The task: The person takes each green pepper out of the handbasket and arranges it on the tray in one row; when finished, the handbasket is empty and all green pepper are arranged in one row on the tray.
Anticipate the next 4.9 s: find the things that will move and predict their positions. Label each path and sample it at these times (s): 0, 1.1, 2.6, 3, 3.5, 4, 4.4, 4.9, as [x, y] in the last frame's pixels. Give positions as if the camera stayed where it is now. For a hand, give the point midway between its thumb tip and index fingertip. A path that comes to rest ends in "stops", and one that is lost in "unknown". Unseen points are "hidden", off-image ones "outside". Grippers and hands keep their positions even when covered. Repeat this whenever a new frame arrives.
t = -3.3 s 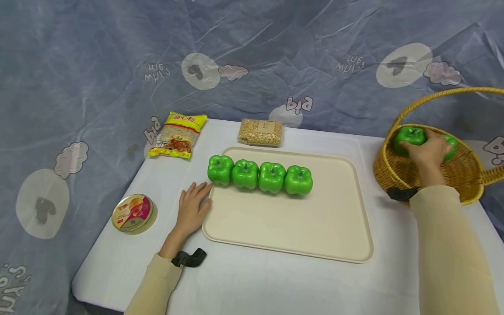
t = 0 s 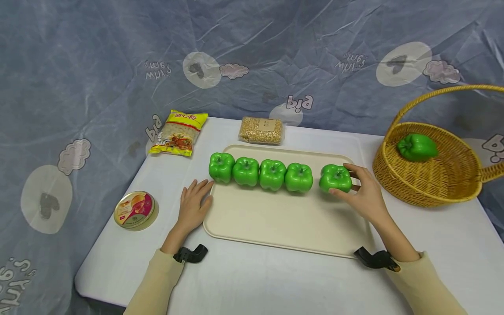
right hand: [344, 177] [335, 180] [449, 134] [433, 142] [428, 142] [428, 143] [427, 145] [431, 148]

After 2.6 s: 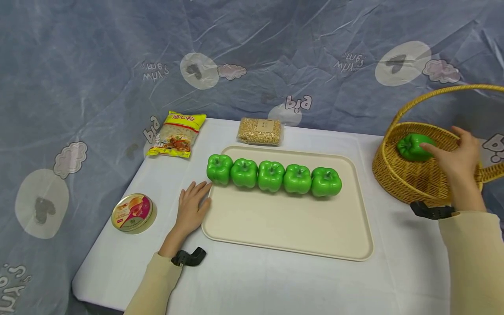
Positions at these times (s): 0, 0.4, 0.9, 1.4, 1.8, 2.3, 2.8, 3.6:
green bell pepper: [417, 147] [418, 147] [415, 146] [412, 145] [414, 148] [413, 151] [435, 158] [373, 179]
right hand: [449, 134] [432, 142] [428, 142] [427, 143] [426, 145] [431, 148] [452, 154] [391, 179]

